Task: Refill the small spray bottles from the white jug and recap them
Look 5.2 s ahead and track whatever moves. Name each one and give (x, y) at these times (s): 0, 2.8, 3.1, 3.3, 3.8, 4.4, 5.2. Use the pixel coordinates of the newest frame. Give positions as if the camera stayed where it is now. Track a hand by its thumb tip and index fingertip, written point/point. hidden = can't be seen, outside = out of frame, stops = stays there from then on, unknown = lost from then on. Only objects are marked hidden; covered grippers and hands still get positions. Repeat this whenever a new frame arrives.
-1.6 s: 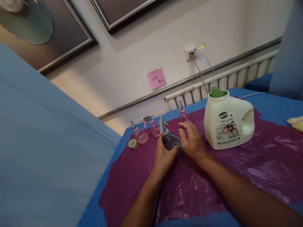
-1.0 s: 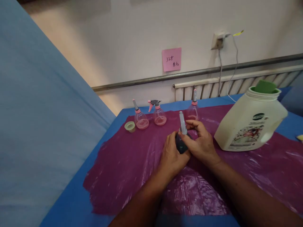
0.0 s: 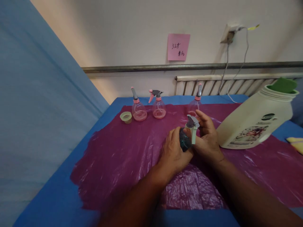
teal spray bottle: (186, 139) (186, 133) stops
grey and pale green trigger spray head: (193, 124) (126, 161) stops
white jug with green spout: (256, 119) (256, 119) (256, 119) (255, 120) (252, 124) (248, 130) (255, 127)
left hand: (191, 146)/(186, 131) (189, 142)/(180, 124) stops
right hand: (185, 130)/(196, 110) (279, 131)/(289, 123) (257, 125)/(256, 122) unknown

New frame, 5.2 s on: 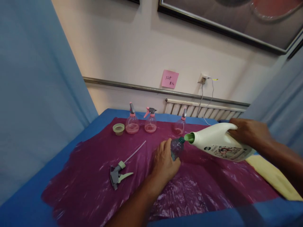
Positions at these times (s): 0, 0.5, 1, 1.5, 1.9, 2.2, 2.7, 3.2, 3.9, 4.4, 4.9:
white jug with green spout: (223, 142) (223, 140) (223, 138) (223, 138) (223, 136) stops
right hand: (228, 129)/(230, 129) (230, 127)/(232, 126) (230, 125)/(235, 126) (230, 124)/(235, 125) (229, 123)/(234, 124) (229, 123)/(234, 124) (229, 122)/(234, 123) stops

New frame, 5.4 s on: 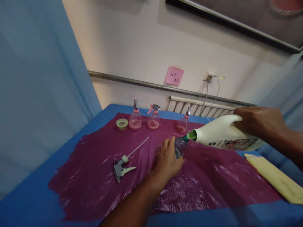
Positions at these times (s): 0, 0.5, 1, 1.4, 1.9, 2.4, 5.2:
teal spray bottle: (180, 146) (180, 147) (180, 147) (180, 146) (180, 147) (180, 146) (174, 151)
white jug with green spout: (226, 134) (226, 133) (226, 133) (226, 132) (226, 133) (226, 133) (233, 138)

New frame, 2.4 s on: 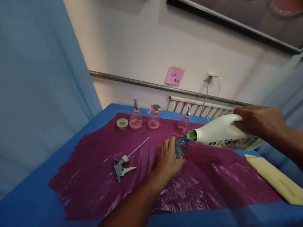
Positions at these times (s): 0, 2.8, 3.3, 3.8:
teal spray bottle: (180, 146) (174, 151) (173, 151) (173, 149)
grey and pale green trigger spray head: (120, 169) hidden (108, 176) (176, 124)
white jug with green spout: (226, 133) (234, 137) stops
left hand: (180, 158)/(176, 139) (177, 161)/(170, 139) (175, 162)/(167, 140) (176, 156)/(170, 138)

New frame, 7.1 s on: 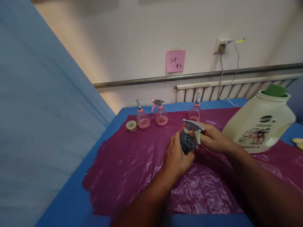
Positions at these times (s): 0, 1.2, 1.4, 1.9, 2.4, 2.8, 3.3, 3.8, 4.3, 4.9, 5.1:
grey and pale green trigger spray head: (193, 127) (193, 127) (191, 128) (188, 127) (188, 126) stops
right hand: (189, 134)/(184, 133) (189, 134)/(186, 132) (187, 134)/(187, 132) (185, 133)/(187, 128) (184, 133)/(187, 129) (182, 133)/(188, 125) (185, 131)/(187, 122) (188, 132)/(188, 119) (183, 134)/(185, 127) (188, 132)/(188, 119) (186, 133)/(187, 120)

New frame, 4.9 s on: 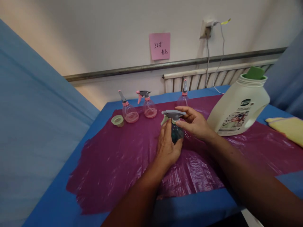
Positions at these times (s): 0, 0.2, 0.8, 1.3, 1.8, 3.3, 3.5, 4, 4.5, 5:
teal spray bottle: (177, 132) (177, 132) (176, 132) (177, 131) (178, 131) (176, 134) (174, 134) (166, 116) (161, 111) (161, 110)
grey and pale green trigger spray head: (173, 115) (173, 116) (174, 113) (173, 113) (174, 113) (176, 114) (176, 113) (172, 91) (167, 92) (165, 91)
right hand: (175, 123)/(174, 110) (172, 124)/(173, 111) (166, 123)/(175, 119) (177, 118)/(174, 110) (176, 122)/(174, 112) (175, 127)/(178, 118) (174, 126)/(174, 121) (169, 101)/(171, 101) (166, 101)/(165, 97) (182, 89)/(188, 82)

